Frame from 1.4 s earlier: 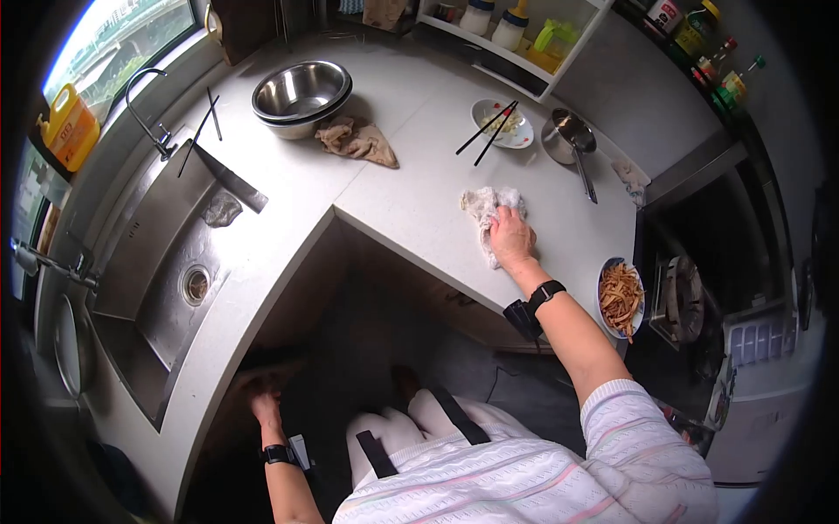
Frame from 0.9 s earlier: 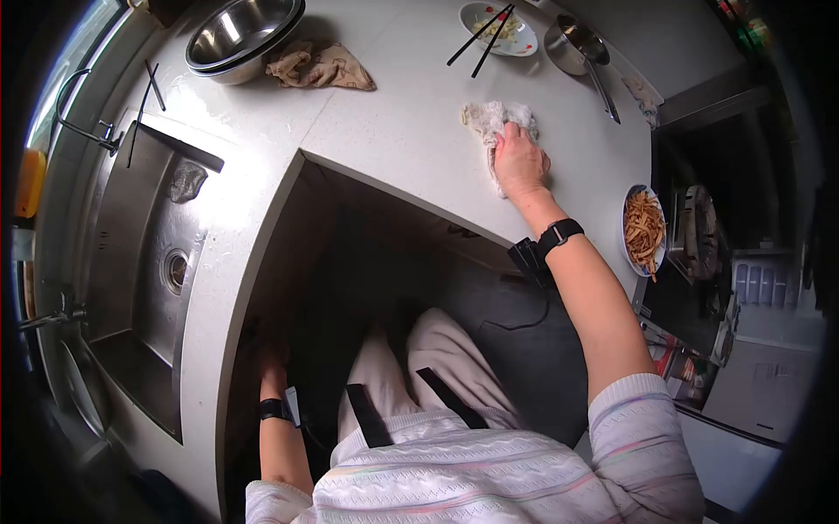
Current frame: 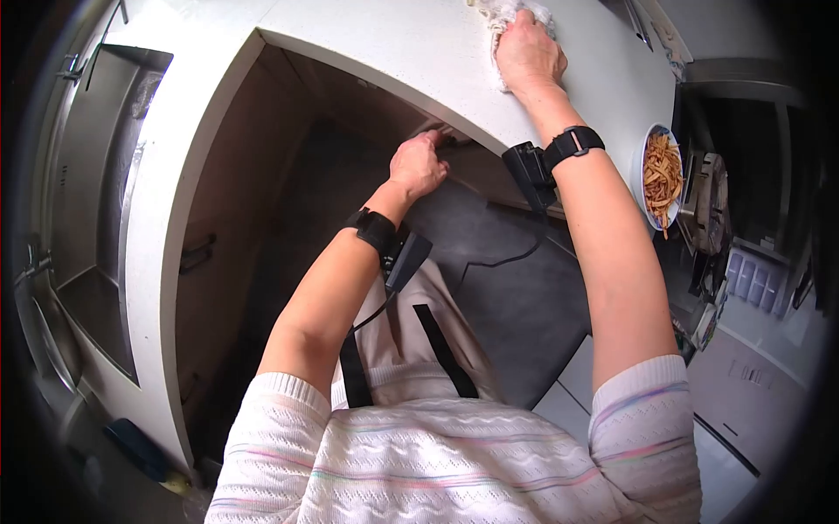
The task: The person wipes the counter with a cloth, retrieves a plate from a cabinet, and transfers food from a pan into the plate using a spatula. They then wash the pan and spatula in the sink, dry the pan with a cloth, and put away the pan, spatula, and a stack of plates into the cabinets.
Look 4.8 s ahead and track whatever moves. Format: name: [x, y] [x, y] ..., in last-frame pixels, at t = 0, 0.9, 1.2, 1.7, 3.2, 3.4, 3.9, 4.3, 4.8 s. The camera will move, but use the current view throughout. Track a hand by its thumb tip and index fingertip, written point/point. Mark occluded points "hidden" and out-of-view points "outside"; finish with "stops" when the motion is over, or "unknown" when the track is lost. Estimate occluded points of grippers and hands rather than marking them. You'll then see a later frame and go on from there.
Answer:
stack of white floral plates: hidden [369, 42] [369, 42] [369, 42] [392, 38] [391, 38] [337, 144] [304, 239] [95, 316]
white floral plate: hidden hidden hidden hidden [323, 208] [326, 211] [317, 209] [279, 270] hidden
wide brown cabinet door: [220, 216] [229, 181] [226, 188] [229, 183] [233, 181] [233, 181] [233, 181] [233, 181] hidden
brown paneled cabinet door: [387, 121] [435, 167] stops
left hand: [440, 168]/[437, 144] [231, 233]/[218, 222] [227, 234]/[216, 224] [228, 235]/[213, 226] [305, 228]/[305, 205] [308, 230]/[305, 207] [301, 230]/[297, 205] [288, 265]/[281, 230] [101, 373]/[76, 310]
right hand: [502, 29]/[519, 21] [402, 71]/[404, 64] [402, 71]/[406, 58] [400, 61]/[409, 39] [416, 64]/[414, 57] [415, 58]/[414, 50] [377, 145]/[370, 134] [355, 230]/[357, 210] [98, 292]/[81, 265]

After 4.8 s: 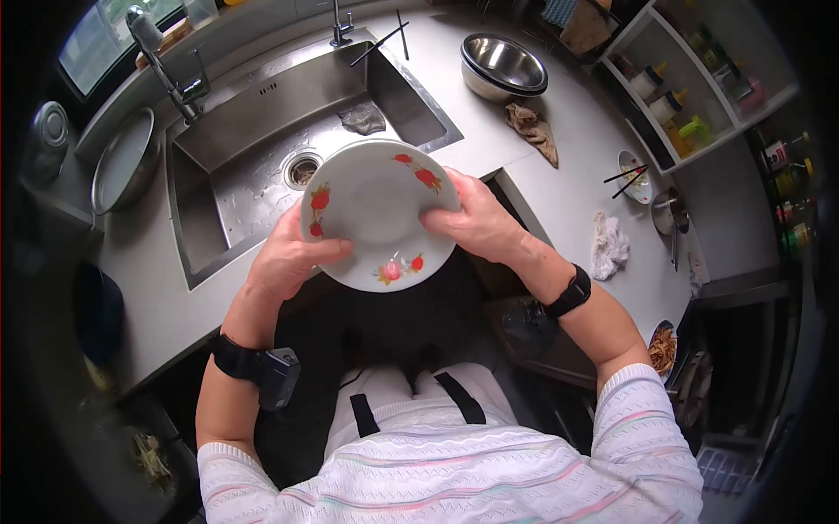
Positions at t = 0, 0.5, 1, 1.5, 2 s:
stack of white floral plates: [379, 215] [165, 108] [206, 200] [203, 299] [283, 431]
wide brown cabinet door: hidden hidden hidden [384, 246] [365, 298]
brown paneled cabinet door: [548, 343] [548, 343] [548, 343] [548, 343] [505, 276]
left hand: [351, 243]/[347, 190] [73, 144]/[86, 96] [179, 220]/[187, 192] [191, 323]/[194, 298] [274, 453]/[268, 425]
right hand: [428, 213]/[412, 185] [185, 78]/outside [234, 215]/[247, 179] [383, 292]/[381, 282] [530, 343]/[536, 314]

